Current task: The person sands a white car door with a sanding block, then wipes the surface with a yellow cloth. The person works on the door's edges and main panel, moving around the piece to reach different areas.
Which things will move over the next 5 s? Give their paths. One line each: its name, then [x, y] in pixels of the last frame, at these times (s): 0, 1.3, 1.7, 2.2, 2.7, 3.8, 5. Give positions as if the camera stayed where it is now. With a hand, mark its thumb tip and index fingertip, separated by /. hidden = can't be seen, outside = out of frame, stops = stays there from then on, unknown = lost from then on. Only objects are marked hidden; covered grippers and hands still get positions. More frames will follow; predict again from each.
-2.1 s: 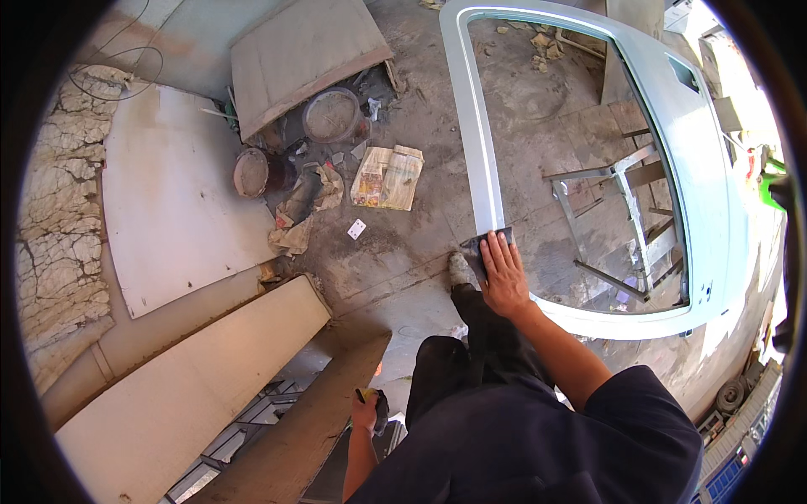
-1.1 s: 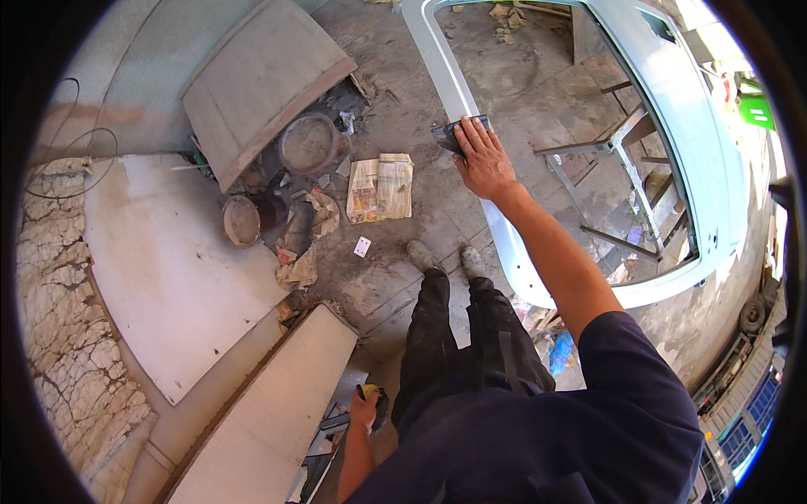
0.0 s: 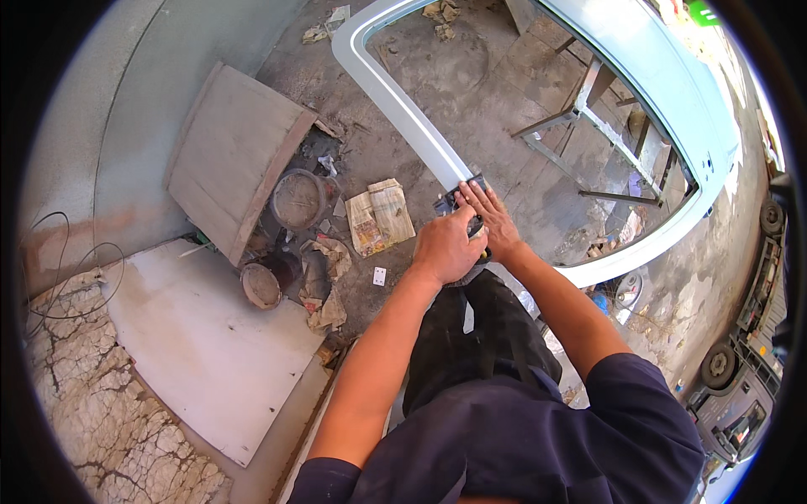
dark sandpaper sheet with yellow pad: [462, 198] [414, 126] [509, 261] [487, 234] [515, 275] [501, 262] [356, 71]
yellow and black sanding block: [472, 234] [361, 188] [360, 203] [373, 216] [371, 224] [353, 226] [272, 187]
left hand: [484, 232]/[470, 218] [372, 180]/[366, 178] [371, 198]/[366, 194] [384, 213]/[379, 206] [381, 221]/[377, 214] [363, 223]/[356, 217] [278, 179]/[275, 180]
right hand: [469, 229]/[462, 193] [406, 152]/[409, 119] [498, 282]/[509, 251] [480, 258]/[494, 229] [510, 296]/[524, 271] [489, 286]/[509, 250] [366, 98]/[358, 67]

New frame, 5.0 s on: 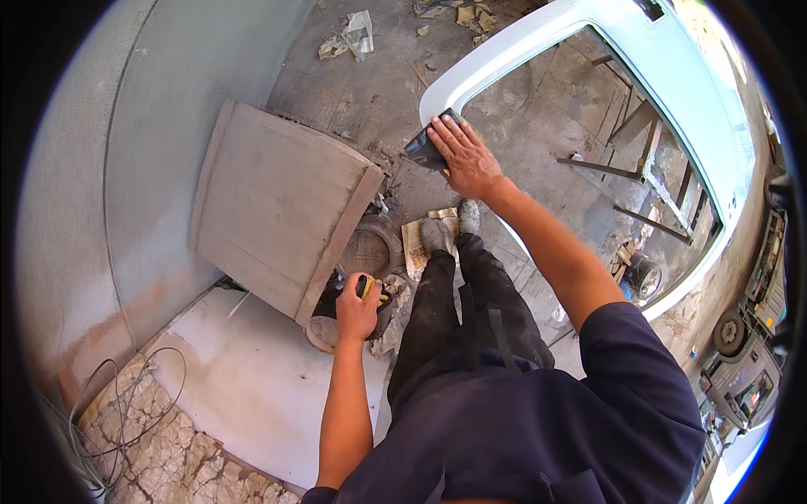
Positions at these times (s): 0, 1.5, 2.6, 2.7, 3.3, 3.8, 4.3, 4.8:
dark sandpaper sheet with yellow pad: [434, 141] [415, 136] [474, 64] [507, 36] [534, 28] [563, 16] [553, 18] [534, 27]
yellow and black sanding block: [371, 291] [365, 302] [380, 148] [386, 140] [386, 136] [389, 132] stops
left hand: [377, 283]/[369, 279] [370, 294]/[363, 294] [387, 143]/[385, 130] [396, 136]/[395, 124] [399, 130]/[398, 130] [400, 127]/[396, 124] stops
right hand: [450, 175]/[437, 138] [425, 146]/[412, 112] [473, 83]/[482, 46] [503, 50]/[515, 22] [516, 38]/[545, 24] [535, 16]/[561, 18] [528, 21]/[556, 18] [503, 39]/[534, 26]

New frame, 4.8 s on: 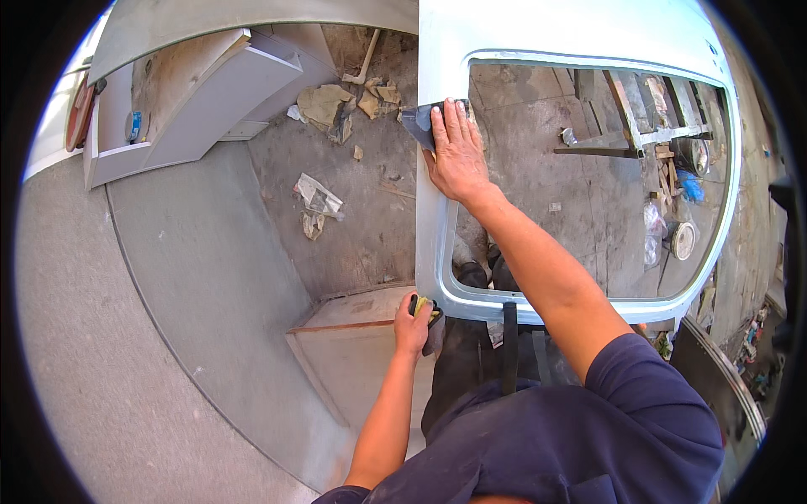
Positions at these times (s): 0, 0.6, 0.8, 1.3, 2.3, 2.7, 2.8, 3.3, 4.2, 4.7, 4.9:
dark sandpaper sheet with yellow pad: [435, 122] [423, 104] [426, 269] [417, 208] [423, 84] [551, 69] [548, 70] [539, 51] [478, 65] [469, 66] [530, 61]
yellow and black sanding block: [425, 311] [413, 291] [406, 189] [425, 61] [415, 284] [414, 267] [418, 268] [419, 265] stops
left hand: [429, 304]/[423, 294] [414, 274]/[405, 267] [413, 170]/[398, 172] [421, 36]/[403, 40] [413, 267]/[400, 253] [413, 251]/[402, 236] [415, 253]/[404, 239] [419, 251]/[406, 237] [426, 249]/[415, 235] stops
right hand: [426, 166]/[434, 124] [424, 140]/[418, 102] [437, 272]/[410, 249] [424, 223]/[399, 186] [432, 100]/[420, 67] [550, 88]/[550, 66] [540, 81]/[546, 66] [525, 72]/[526, 49] [486, 77]/[474, 58] [483, 75]/[471, 61] [543, 73]/[530, 55]

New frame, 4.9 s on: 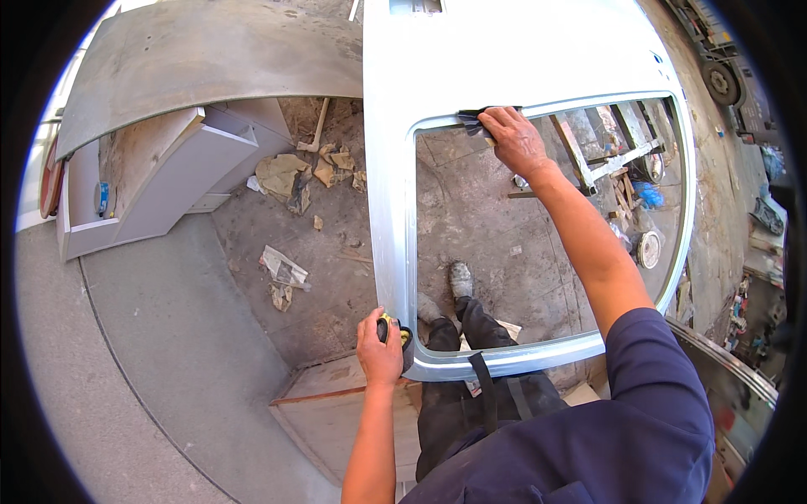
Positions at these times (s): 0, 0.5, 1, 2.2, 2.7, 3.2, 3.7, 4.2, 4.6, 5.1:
dark sandpaper sheet with yellow pad: [484, 120] [440, 134] [423, 214] [427, 364] [413, 360] [413, 352] [476, 358] [472, 362] [567, 344] [511, 356]
yellow and black sanding block: [395, 336] [394, 334] [381, 332] [374, 377] [366, 379] [374, 388] [371, 388] [390, 382] [387, 375] [381, 370]
left hand: [394, 323]/[381, 309] [393, 320]/[380, 307] [382, 317]/[378, 308] [371, 362]/[367, 353] [359, 367]/[354, 357] [365, 376]/[360, 367] [365, 375]/[360, 364] [385, 370]/[379, 358] [382, 357]/[379, 349] [377, 349]/[377, 346]
right hand: [497, 130]/[485, 113] [441, 147]/[432, 131] [423, 235]/[410, 208] [433, 384]/[415, 364] [415, 377]/[399, 356] [411, 365]/[401, 339] [478, 377]/[465, 360] [470, 381]/[461, 361] [565, 360]/[562, 344] [503, 372]/[505, 356]

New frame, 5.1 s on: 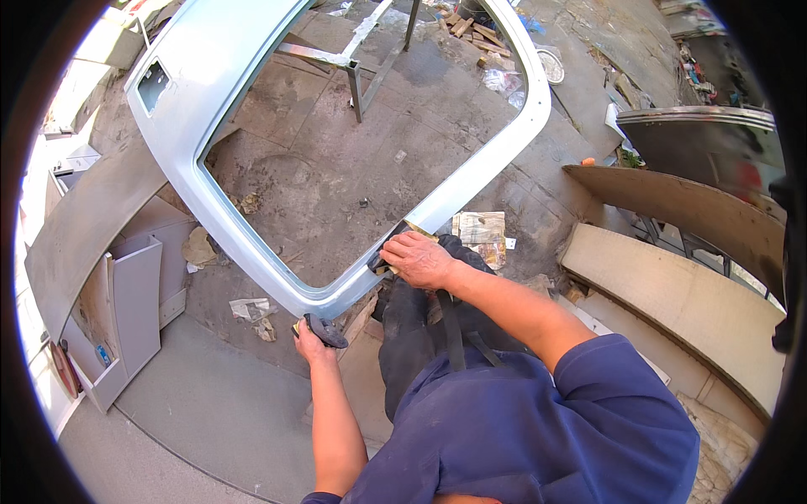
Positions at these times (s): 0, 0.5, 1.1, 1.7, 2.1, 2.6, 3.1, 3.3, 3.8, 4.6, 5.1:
dark sandpaper sheet with yellow pad: [396, 246] [524, 122] [526, 78] [528, 74] outside outside [498, 25] [526, 91] [533, 136] [491, 179] [484, 165]
yellow and black sanding block: [319, 330] [322, 335] [380, 307] [386, 301] [398, 305] [401, 312] [387, 300] [390, 288] [436, 283] [462, 337] [495, 351]
left hand: [301, 316]/[304, 313] [300, 326]/[306, 322] [352, 301]/[356, 297] [362, 292]/[368, 290] [370, 303]/[379, 306] [372, 312]/[380, 314] [359, 297]/[365, 295] [363, 283]/[366, 281] [418, 270]/[415, 269] [444, 331]/[445, 328] [476, 353]/[474, 350]
right hand: [401, 265]/[388, 249] [532, 136]/[520, 126] [518, 98]/[518, 72] [523, 91]/[522, 65] outside outside [503, 45]/[492, 20] [526, 116]/[518, 87] [549, 129]/[538, 122] [505, 201]/[483, 183] [504, 183]/[477, 178]

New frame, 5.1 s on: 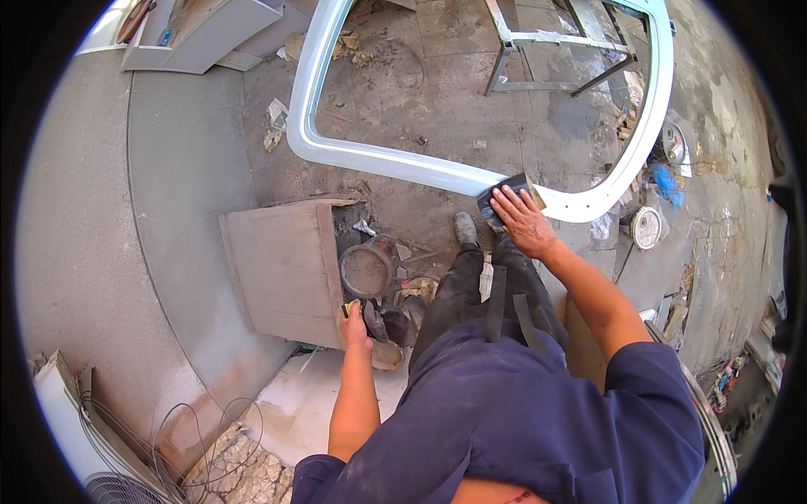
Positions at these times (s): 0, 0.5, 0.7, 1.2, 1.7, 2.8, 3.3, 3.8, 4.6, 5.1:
dark sandpaper sheet with yellow pad: [508, 199] [535, 199] [462, 177] [340, 147] [318, 145] [323, 56] [328, 91] outside outside outside
yellow and black sanding block: [366, 316] [388, 341] [405, 352] [356, 348] [333, 331] [233, 230] [195, 187] [194, 141] [232, 21] outside
left hand: [354, 299]/[355, 298] [375, 330]/[377, 328] [388, 341]/[390, 339] [340, 340]/[346, 338] [317, 322]/[325, 320] [229, 213]/[235, 217] [192, 173]/[196, 174] [195, 127]/[198, 127] [236, 15]/[242, 16] outside
right hand: [506, 226]/[492, 199] [539, 226]/[519, 201] [477, 207]/[451, 184] [356, 169]/[332, 152] [332, 169]/[312, 154] [318, 77]/[315, 55] [316, 115]/[324, 86] [338, 14]/outside outside outside

